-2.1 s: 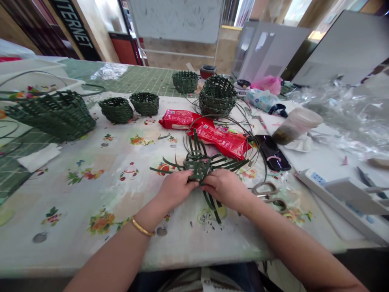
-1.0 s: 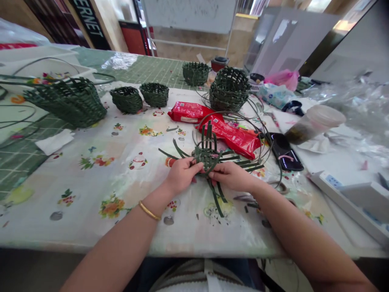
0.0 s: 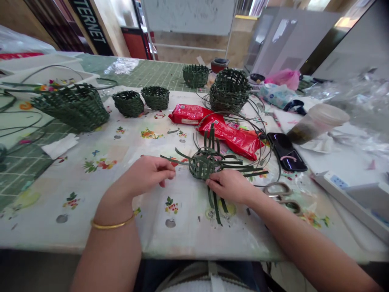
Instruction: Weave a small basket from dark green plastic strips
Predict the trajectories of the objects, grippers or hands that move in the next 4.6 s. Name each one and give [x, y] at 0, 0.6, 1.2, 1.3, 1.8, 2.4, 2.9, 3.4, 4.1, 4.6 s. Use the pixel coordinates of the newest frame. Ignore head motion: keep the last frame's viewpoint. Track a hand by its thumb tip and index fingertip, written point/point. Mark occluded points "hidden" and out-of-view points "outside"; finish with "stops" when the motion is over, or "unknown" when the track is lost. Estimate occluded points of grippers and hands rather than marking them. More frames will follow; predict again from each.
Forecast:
left hand: [178, 173]/[179, 176] [198, 172]/[191, 185] [196, 181]/[199, 176] [198, 181]/[202, 172] [204, 184]/[206, 186] [206, 177]/[206, 180] [207, 181]/[211, 179] [208, 176]/[211, 175] [207, 176]/[206, 177] [206, 176]/[207, 178]
right hand: [209, 181]/[217, 188] [209, 181]/[215, 188] [209, 180]/[215, 187] [209, 180]/[214, 187] [209, 180]/[212, 187] [211, 179]/[212, 186] [212, 180]/[211, 183] [218, 178]/[216, 180] [218, 180]/[221, 182] [221, 180]/[221, 186]

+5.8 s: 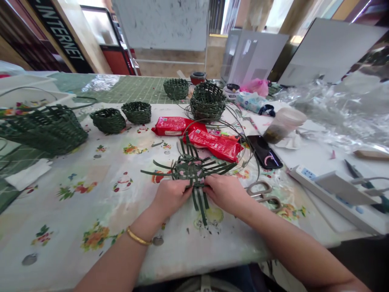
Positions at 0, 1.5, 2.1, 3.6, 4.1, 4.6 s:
partly woven dark green basket: [190, 170] [181, 158] [182, 157] [187, 172] [189, 175] [190, 176]
left hand: [192, 187]/[191, 187] [181, 179]/[187, 174] [185, 179]/[188, 175] [191, 194]/[193, 199] unknown
right hand: [206, 188]/[209, 188] [207, 178]/[207, 181] [191, 203]/[191, 184] [208, 168]/[201, 181] [206, 201]/[205, 202] [201, 198]/[199, 197]

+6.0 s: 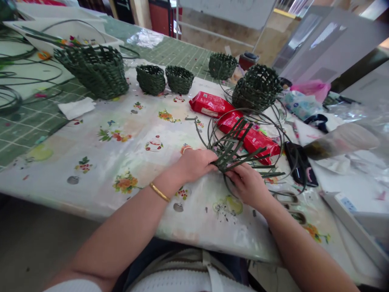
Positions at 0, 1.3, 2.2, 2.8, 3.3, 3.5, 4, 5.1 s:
partly woven dark green basket: [226, 157] [241, 162] [236, 163] [233, 163] [233, 161] [239, 159] [236, 161] [222, 163]
left hand: [216, 166]/[216, 163] [230, 172]/[232, 162] [229, 174]/[233, 155] [227, 173]/[226, 167] [227, 171]/[230, 159] [230, 172]/[240, 155] [227, 169]/[229, 161] [211, 178]/[215, 178]
right hand: [230, 171]/[224, 171] [242, 174]/[240, 180] [239, 178]/[237, 184] [236, 178]/[239, 184] [240, 172]/[242, 179] [241, 172]/[241, 178] [236, 173]/[238, 179] [225, 183]/[219, 185]

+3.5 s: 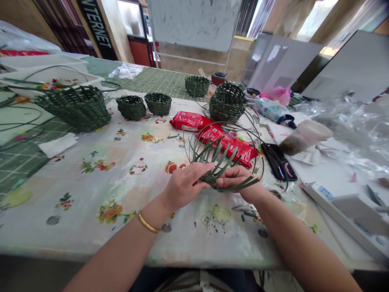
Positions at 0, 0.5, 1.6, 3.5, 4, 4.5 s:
partly woven dark green basket: [214, 170] [212, 171] [204, 175] [203, 181] [204, 173] [205, 171]
left hand: [208, 183]/[212, 166] [206, 181]/[206, 172] [196, 191]/[200, 190] unknown
right hand: [217, 182]/[220, 187] [213, 183]/[217, 188] [209, 194]/[204, 197] [213, 199]/[208, 201] [211, 191]/[210, 193] [212, 191]/[211, 193]

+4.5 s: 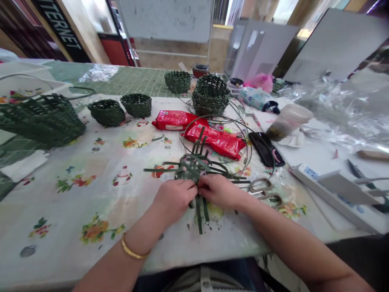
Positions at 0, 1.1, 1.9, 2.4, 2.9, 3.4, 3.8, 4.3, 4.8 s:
partly woven dark green basket: [193, 170] [189, 167] [183, 167] [182, 169] [178, 165] [185, 166] [187, 165] [183, 165] [179, 167]
left hand: [194, 191]/[198, 191] [193, 185]/[194, 187] [194, 185]/[193, 187] [193, 185]/[196, 183] [185, 177]/[186, 175] [186, 178]/[189, 176] [188, 179]/[191, 179] [187, 179]/[191, 178] [189, 180]/[193, 181]
right hand: [202, 190]/[201, 192] [202, 186]/[202, 186] [204, 186]/[197, 188] [201, 188]/[196, 184] [199, 193]/[194, 176] [196, 183]/[199, 185] [197, 176]/[203, 172] [200, 183]/[197, 183] [210, 180]/[205, 179]

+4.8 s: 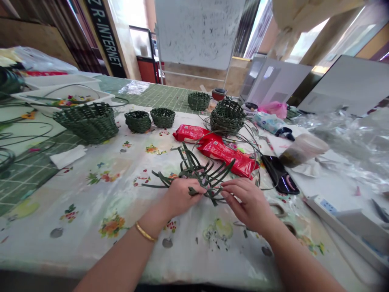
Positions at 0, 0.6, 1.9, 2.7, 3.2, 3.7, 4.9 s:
left hand: [203, 192]/[207, 194] [203, 197]/[204, 199] [202, 200]/[202, 202] [202, 200]/[201, 201] [207, 198]/[202, 198] [205, 197]/[208, 197] [207, 196]/[210, 197]
right hand: [226, 195]/[221, 194] [217, 202]/[213, 200] [213, 201]/[210, 199] [211, 202]/[204, 204] [210, 199]/[212, 202] [211, 200]/[212, 203] [212, 196]/[211, 198]

